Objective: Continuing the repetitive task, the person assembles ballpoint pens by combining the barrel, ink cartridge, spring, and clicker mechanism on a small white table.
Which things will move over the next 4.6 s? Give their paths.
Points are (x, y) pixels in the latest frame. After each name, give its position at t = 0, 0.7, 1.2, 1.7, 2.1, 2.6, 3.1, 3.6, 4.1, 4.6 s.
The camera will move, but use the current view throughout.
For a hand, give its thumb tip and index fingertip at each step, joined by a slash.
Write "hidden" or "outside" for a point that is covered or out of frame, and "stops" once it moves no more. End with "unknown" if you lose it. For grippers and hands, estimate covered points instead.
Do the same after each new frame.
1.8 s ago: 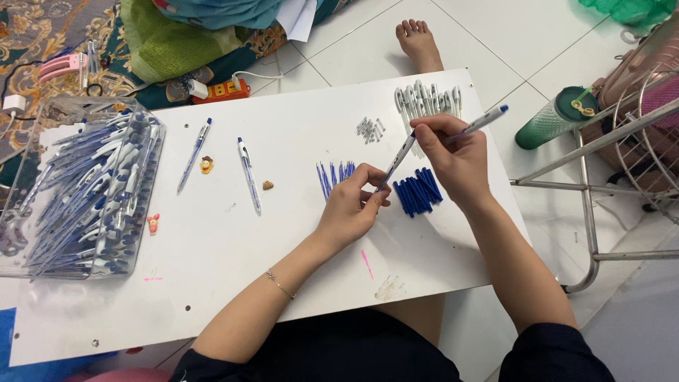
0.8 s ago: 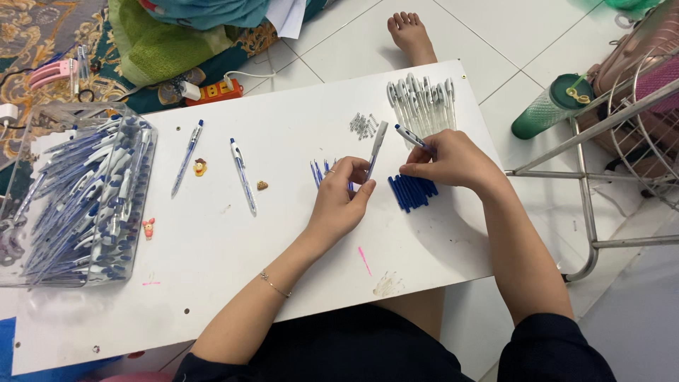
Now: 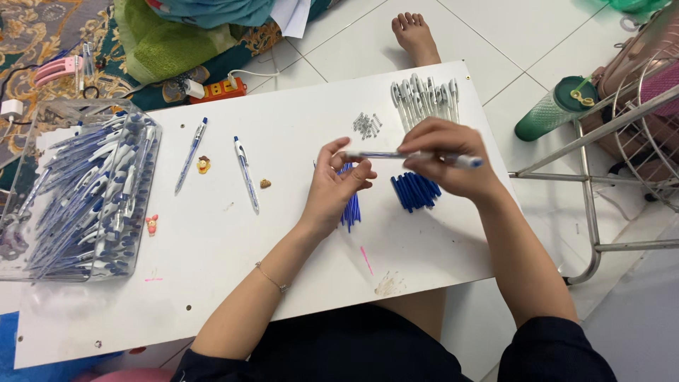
blue and white ballpoint pen: (451, 159) (502, 105) (414, 110) (389, 91) (474, 96) (446, 126) (451, 135) (399, 114) (392, 120) (481, 109)
clear pen barrel with white clip: (387, 155) (471, 126) (428, 144) (420, 136) (457, 115) hidden hidden hidden hidden hidden
blue ink cartridge: (377, 155) (398, 150) (349, 168) (357, 183) hidden hidden hidden hidden hidden hidden
clear pen with white clip: (246, 174) (246, 174) (246, 174) (246, 174) (246, 174) (242, 154) (243, 153) (243, 153) (247, 153) (256, 141)
left hand: (367, 163)/(349, 141) (381, 175)/(392, 177) (354, 188)/(348, 204) (346, 205)/(339, 217) (321, 168)/(307, 184) (250, 163)/(240, 167) (245, 173)/(238, 169) (246, 173)/(239, 169) (248, 173)/(241, 169) (257, 163)/(251, 161)
right hand: (400, 160)/(399, 149) (457, 98)/(448, 102) (390, 121)/(400, 130) (390, 105)/(391, 109) (455, 87)/(454, 78) (440, 139)/(433, 123) (440, 149)/(438, 134) (410, 119)/(400, 109) (402, 125)/(391, 117) (480, 120)/(482, 110)

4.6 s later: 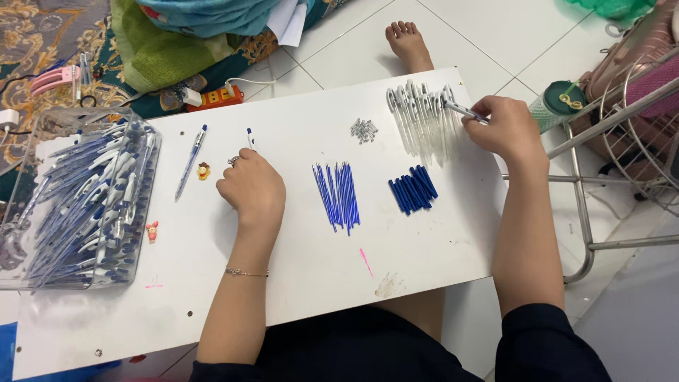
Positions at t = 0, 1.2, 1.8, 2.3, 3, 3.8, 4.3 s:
blue and white ballpoint pen: (473, 115) (460, 127) (409, 186) (441, 119) (431, 127) (430, 139) (435, 143)
clear pen with white clip: (253, 149) (352, 161) (360, 167) (370, 173) (381, 196) (368, 192) (362, 205)
dark blue clicker plunger: hidden hidden hidden (376, 136) (396, 154) (394, 158) (396, 164)
left hand: (253, 170)/(247, 168) (351, 159)/(360, 142) (360, 167)/(369, 151) (371, 174)/(379, 160) (381, 200)/(392, 161) (357, 197)/(384, 162) (357, 204)/(387, 163)
right hand: (473, 125)/(475, 116) (460, 125)/(426, 122) (385, 185)/(378, 173) (422, 123)/(403, 121) (395, 135)/(397, 144) (398, 150)/(390, 153) (397, 154)/(395, 159)

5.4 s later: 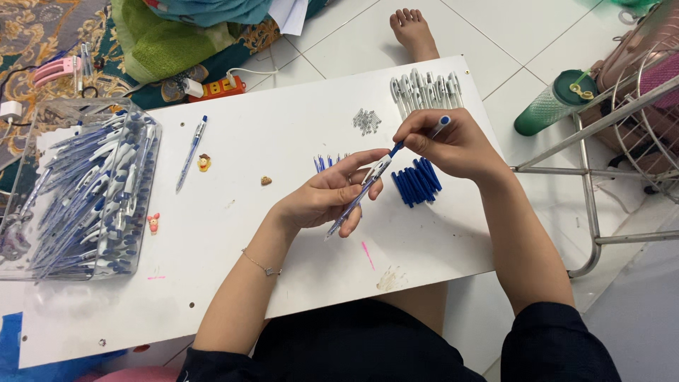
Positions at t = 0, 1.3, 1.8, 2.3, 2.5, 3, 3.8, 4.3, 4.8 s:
blue and white ballpoint pen: (435, 129) (393, 165) (417, 146) (532, 88) (454, 110) (389, 102) (462, 101) (445, 121) (450, 123)
clear pen with white clip: (363, 191) (341, 172) (374, 137) (497, 86) (435, 144) (405, 145) (462, 108) (465, 107) hidden
dark blue clicker plunger: (397, 147) hidden (384, 186) stops
blue ink cartridge: hidden hidden (364, 141) (388, 147) (388, 142) (332, 167) hidden hidden hidden
left hand: (359, 191)/(384, 154) (331, 137)/(334, 130) (345, 141)/(353, 140) (375, 172)/(386, 177) (379, 173)/(388, 177) (344, 189)/(336, 205) (257, 144)/(258, 153) (207, 158)/(194, 148) (199, 157)/(188, 151)
right hand: (400, 139)/(396, 143) (390, 174)/(397, 171) (378, 138)/(370, 127) (517, 56)/(496, 79) (405, 112)/(412, 120) (374, 115)/(388, 122) (439, 81)/(434, 79) (438, 128)/(429, 102) (425, 151)/(424, 115)

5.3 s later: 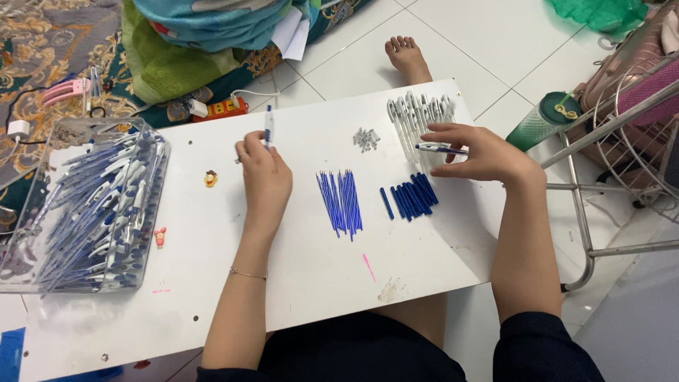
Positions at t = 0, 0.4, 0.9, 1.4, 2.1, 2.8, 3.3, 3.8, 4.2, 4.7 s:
blue and white ballpoint pen: (449, 150) (469, 135) (495, 154) (468, 116) (478, 109) (418, 169) (398, 180) (384, 192) (410, 139) (453, 115)
clear pen with white clip: (267, 143) (311, 145) (325, 150) (340, 154) (351, 162) (354, 165) (355, 168) (358, 163) (366, 176) (366, 197)
dark blue clicker plunger: hidden hidden hidden hidden hidden hidden hidden hidden (377, 141) (409, 130)
left hand: (266, 151)/(261, 136) (309, 149)/(320, 139) (321, 158)/(330, 150) (338, 157)/(344, 144) (355, 163)/(353, 150) (360, 166)/(359, 138) (362, 171)/(360, 143) (363, 169)/(362, 141) (371, 184)/(377, 156) (370, 202)/(385, 160)
right hand: (434, 175)/(423, 139) (458, 145)/(475, 154) (483, 166)/(504, 180) (459, 118)/(469, 119) (469, 117)/(470, 123) (385, 162)/(386, 161) (369, 172)/(373, 171) (362, 177)/(367, 172) (386, 141)/(379, 134) (424, 109)/(421, 114)

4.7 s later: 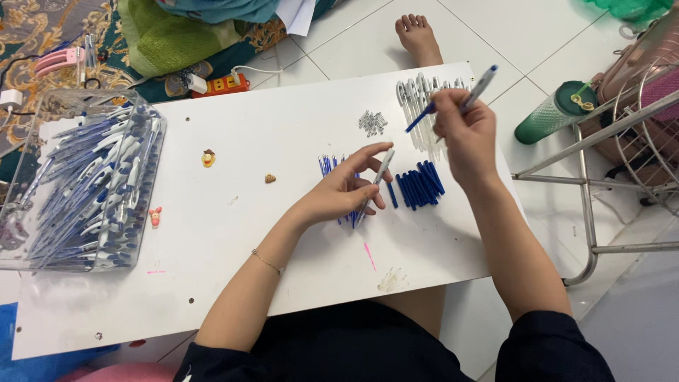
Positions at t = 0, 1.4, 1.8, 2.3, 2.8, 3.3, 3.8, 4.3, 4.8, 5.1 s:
blue and white ballpoint pen: (468, 102) (530, 98) (422, 119) (384, 95) (396, 78) (465, 120) (457, 136) (459, 153) (460, 147) (463, 145)
clear pen with white clip: (373, 186) (490, 94) (421, 155) (407, 135) (413, 125) (477, 118) hidden hidden hidden hidden
blue ink cartridge: hidden (386, 152) (381, 159) (344, 174) hidden hidden hidden hidden hidden hidden
left hand: (376, 190)/(393, 148) (374, 169)/(385, 170) (375, 175)/(377, 183) (335, 182)/(333, 194) (333, 165)/(322, 181) (103, 157)/(81, 154) (119, 176)/(82, 147) (112, 181)/(96, 136) (105, 182)/(87, 164) (104, 169)/(80, 167)
right hand: (438, 94)/(434, 100) (517, 72)/(501, 86) (391, 132)/(396, 139) (375, 114)/(383, 113) (381, 90)/(386, 99) (460, 121)/(457, 103) (445, 139)/(444, 117) (451, 161)/(448, 131) (450, 150)/(447, 133) (451, 143)/(446, 132)

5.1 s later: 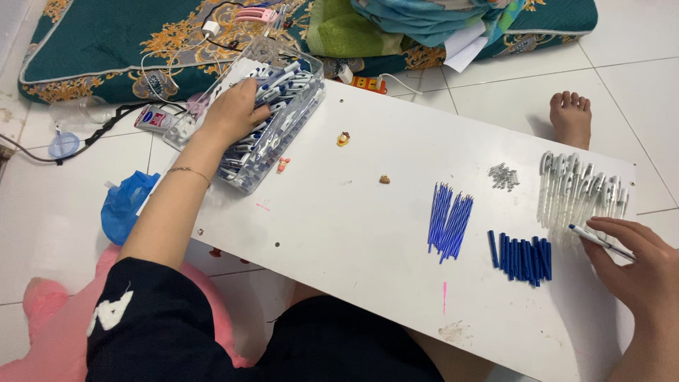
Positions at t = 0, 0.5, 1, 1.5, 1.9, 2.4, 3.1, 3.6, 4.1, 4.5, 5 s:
blue and white ballpoint pen: (605, 244) (616, 242) (620, 241) (617, 243) (608, 245) (576, 228) (530, 239) (514, 238) (573, 236) (591, 207) (503, 209)
bunch of blue and white pens: (265, 90) (216, 13) (323, 101) (360, 141) (355, 144) (351, 145) (357, 152) stops
clear pen with white clip: hidden hidden hidden hidden hidden hidden (443, 182) (455, 198) (453, 201) (453, 219) (435, 207)
dark blue clicker plunger: hidden hidden hidden hidden hidden hidden hidden hidden (481, 171) (510, 192) (471, 225)
left hand: (267, 108)/(253, 99) (236, 7)/(232, 3) (343, 120)/(333, 105) (349, 154)/(349, 140) (361, 163)/(346, 127) (362, 162)/(365, 124) (447, 186)/(459, 180) (457, 199)/(478, 191) (455, 205)/(474, 195) (455, 220)/(474, 218) (445, 190)/(460, 196)
right hand: (590, 236)/(592, 223) (595, 231)/(600, 220) (600, 229)/(602, 222) (596, 231)/(598, 226) (594, 213)/(582, 208) (558, 208)/(501, 201) (479, 204)/(491, 200) (464, 204)/(473, 201) (553, 183)/(517, 193) (539, 174)/(530, 180) (494, 213)/(495, 214)

